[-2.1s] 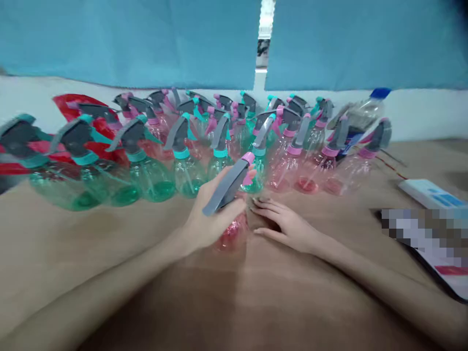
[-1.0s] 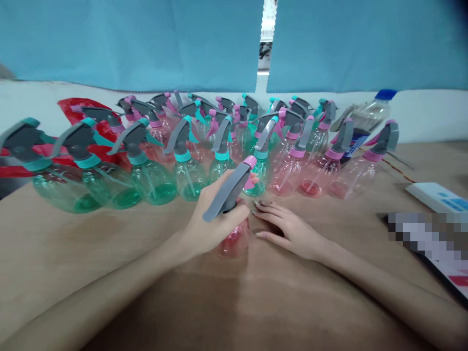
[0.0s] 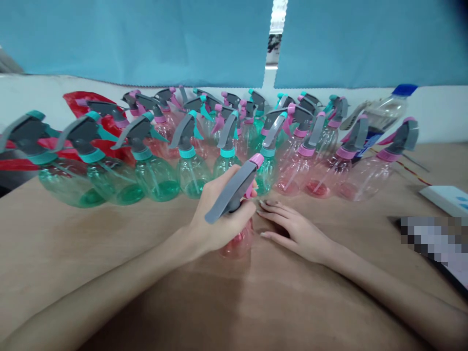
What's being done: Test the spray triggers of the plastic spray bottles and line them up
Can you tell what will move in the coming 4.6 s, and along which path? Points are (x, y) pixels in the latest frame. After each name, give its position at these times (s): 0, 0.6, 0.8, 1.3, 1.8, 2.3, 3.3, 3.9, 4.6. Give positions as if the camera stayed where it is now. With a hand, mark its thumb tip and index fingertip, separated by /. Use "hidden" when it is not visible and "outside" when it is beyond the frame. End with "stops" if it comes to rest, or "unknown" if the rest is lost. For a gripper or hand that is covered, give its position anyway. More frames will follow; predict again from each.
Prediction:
left hand: (244, 202)/(250, 196) (249, 200)/(258, 178) (252, 202)/(258, 176) (244, 208)/(258, 175) (244, 208)/(255, 177) (243, 207)/(256, 175) (243, 205)/(251, 183) (243, 205)/(255, 181) (245, 208)/(263, 191)

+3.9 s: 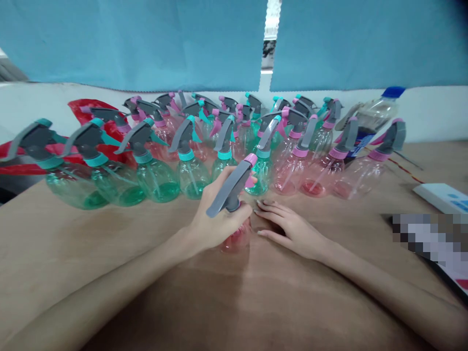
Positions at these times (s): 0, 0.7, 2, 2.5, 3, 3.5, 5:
left hand: (240, 205)/(250, 182) (241, 207)/(258, 191) (241, 208)/(257, 175) (241, 206)/(253, 187) stops

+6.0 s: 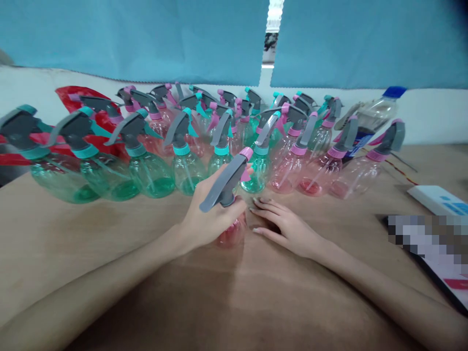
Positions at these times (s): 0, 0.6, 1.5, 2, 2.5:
pink spray bottle with grey trigger head: (228, 209) (247, 216) outside (412, 164) (407, 166)
left hand: (236, 199)/(245, 192) (268, 202)/(264, 167) (387, 236)/(361, 190) (359, 221)/(346, 197) (356, 227)/(351, 207)
right hand: (257, 232)/(250, 212) (260, 266)/(255, 217) (432, 198)/(451, 167) (388, 179)/(402, 155) (406, 190)/(444, 158)

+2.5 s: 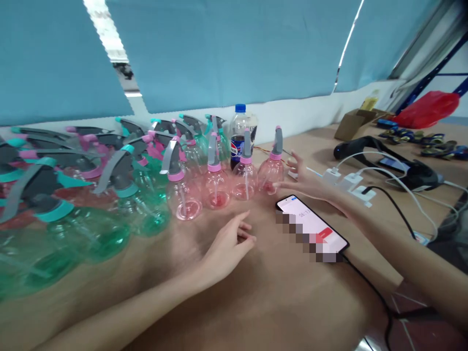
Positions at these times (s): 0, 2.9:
right hand: (276, 187)/(289, 155) outside

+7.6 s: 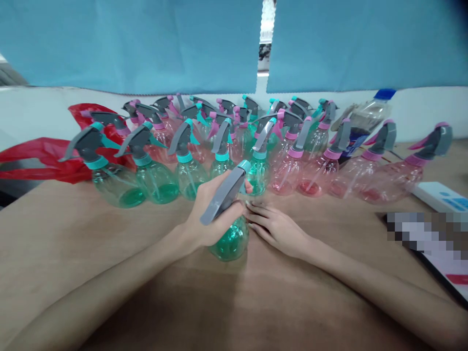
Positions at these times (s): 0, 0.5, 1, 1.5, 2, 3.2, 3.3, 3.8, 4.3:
left hand: (240, 204)/(247, 194) (239, 208)/(248, 198) (245, 203)/(253, 187) (246, 203)/(253, 188) (245, 202)/(251, 187) (245, 202)/(254, 185) (245, 202)/(254, 185) (248, 200)/(248, 192) (247, 196)/(245, 198)

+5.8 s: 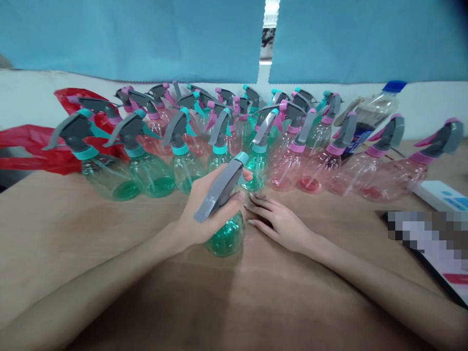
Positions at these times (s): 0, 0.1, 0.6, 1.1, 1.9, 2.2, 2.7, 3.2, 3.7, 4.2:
left hand: (245, 197)/(249, 181) (244, 196)/(249, 181) (243, 195)/(250, 181) (240, 201)/(245, 194) (245, 199)/(253, 183) (243, 204)/(252, 175) (238, 210)/(254, 172) (238, 208)/(256, 177) (239, 208)/(252, 192) (241, 205)/(258, 185)

